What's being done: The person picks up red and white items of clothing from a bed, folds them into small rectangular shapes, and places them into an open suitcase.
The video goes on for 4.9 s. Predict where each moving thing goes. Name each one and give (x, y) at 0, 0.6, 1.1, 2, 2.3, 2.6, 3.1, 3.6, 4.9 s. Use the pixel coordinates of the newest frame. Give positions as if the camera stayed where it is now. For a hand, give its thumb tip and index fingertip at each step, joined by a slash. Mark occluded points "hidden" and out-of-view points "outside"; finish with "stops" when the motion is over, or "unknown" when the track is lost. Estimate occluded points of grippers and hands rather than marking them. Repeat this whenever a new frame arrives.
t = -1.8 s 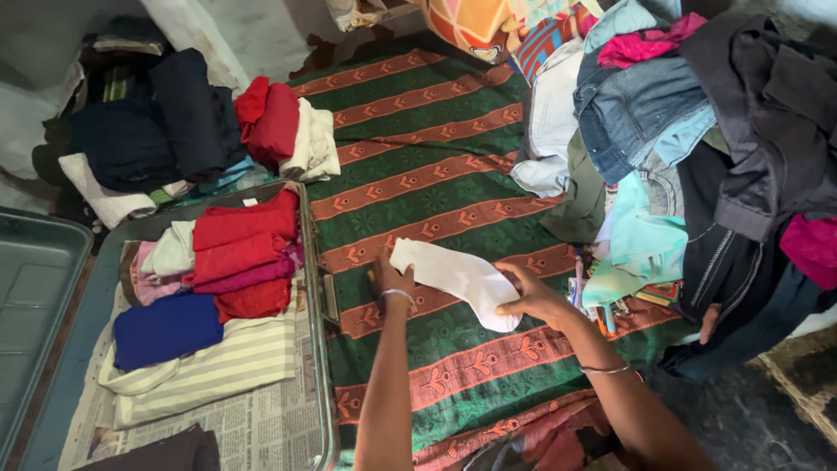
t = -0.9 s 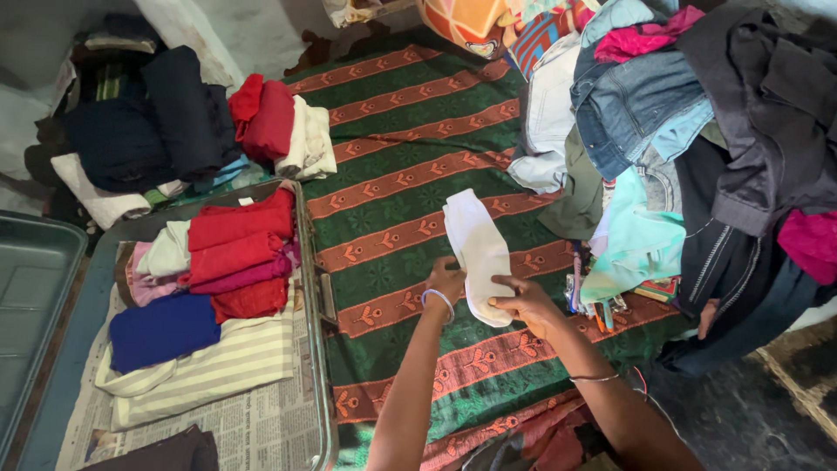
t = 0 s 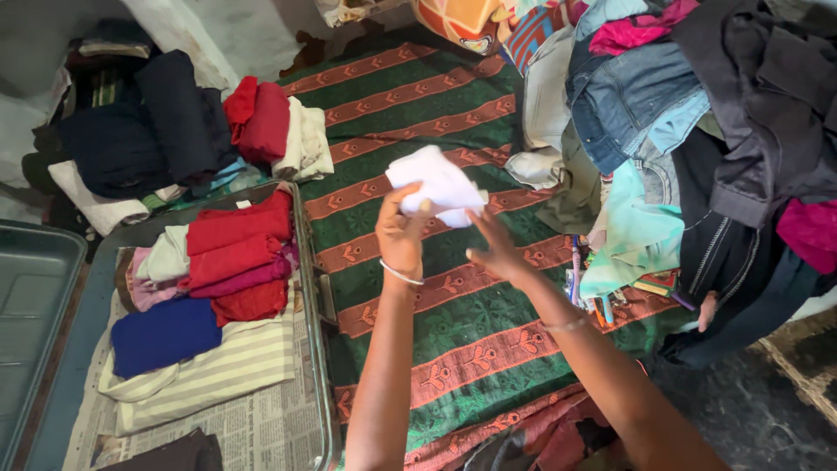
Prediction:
white socks: (437, 184) (449, 256) (450, 257) (450, 258) (450, 258) (448, 254) (450, 254) (448, 254) (443, 251)
left hand: (431, 213)/(422, 194) (441, 296)/(444, 289) (465, 304)/(453, 287) (460, 299)/(466, 283) (465, 304)/(471, 285) (459, 291)/(463, 283) (453, 287)/(461, 283) (428, 287)/(439, 286) (433, 285)/(418, 275)
right hand: (471, 255)/(473, 216) (490, 262)/(488, 253) (484, 284)/(487, 278) (489, 321)/(485, 290) (497, 320)/(479, 300) (488, 313)/(476, 297) (493, 316)/(471, 296) (463, 298)/(458, 283) (458, 298)/(441, 280)

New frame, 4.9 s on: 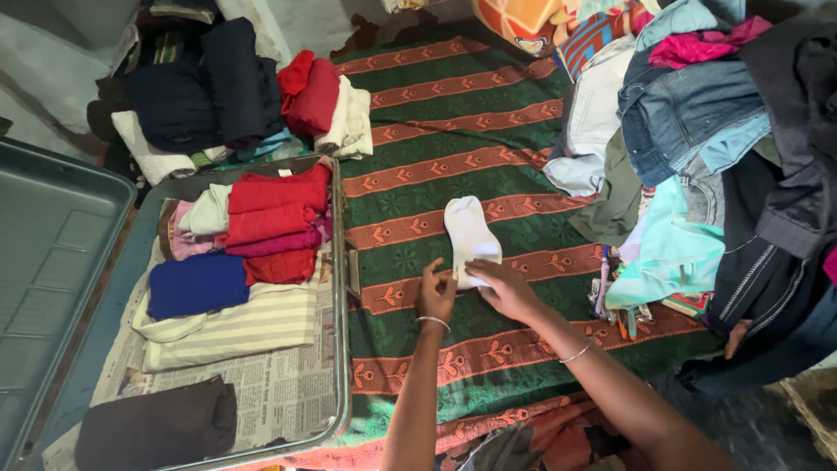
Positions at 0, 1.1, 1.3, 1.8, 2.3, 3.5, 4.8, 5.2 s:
white socks: (472, 242) (467, 237) (469, 240) (471, 252) (468, 256) (471, 258) (463, 259) (454, 255)
left hand: (456, 274)/(443, 262) (465, 257)/(453, 261) (466, 258)/(455, 265) (466, 261)/(454, 267) (462, 265)/(454, 260) (462, 261)/(447, 261) (446, 262)/(436, 276) (435, 256)/(424, 248)
right hand: (481, 290)/(467, 269) (479, 251)/(485, 232) (481, 252)/(486, 237) (480, 257)/(492, 245) (481, 291)/(473, 261) (481, 256)/(486, 244) (469, 251)/(465, 242) (464, 249)/(459, 237)

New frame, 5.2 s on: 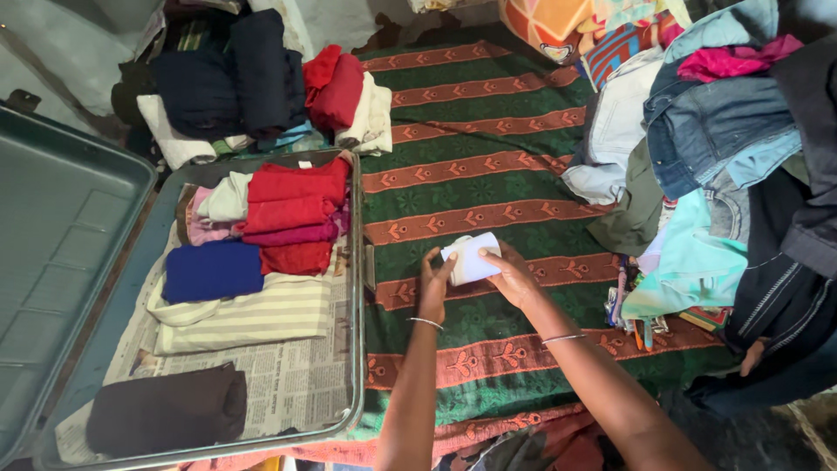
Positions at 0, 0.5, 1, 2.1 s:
white socks: (472, 258) (450, 231) (379, 226) (337, 267)
left hand: (453, 258)/(441, 249) (436, 233)/(424, 229) (363, 231)/(355, 234) (337, 281)/(325, 276)
right hand: (483, 253)/(478, 241) (468, 228)/(457, 224) (392, 219)/(385, 213) (340, 250)/(332, 232)

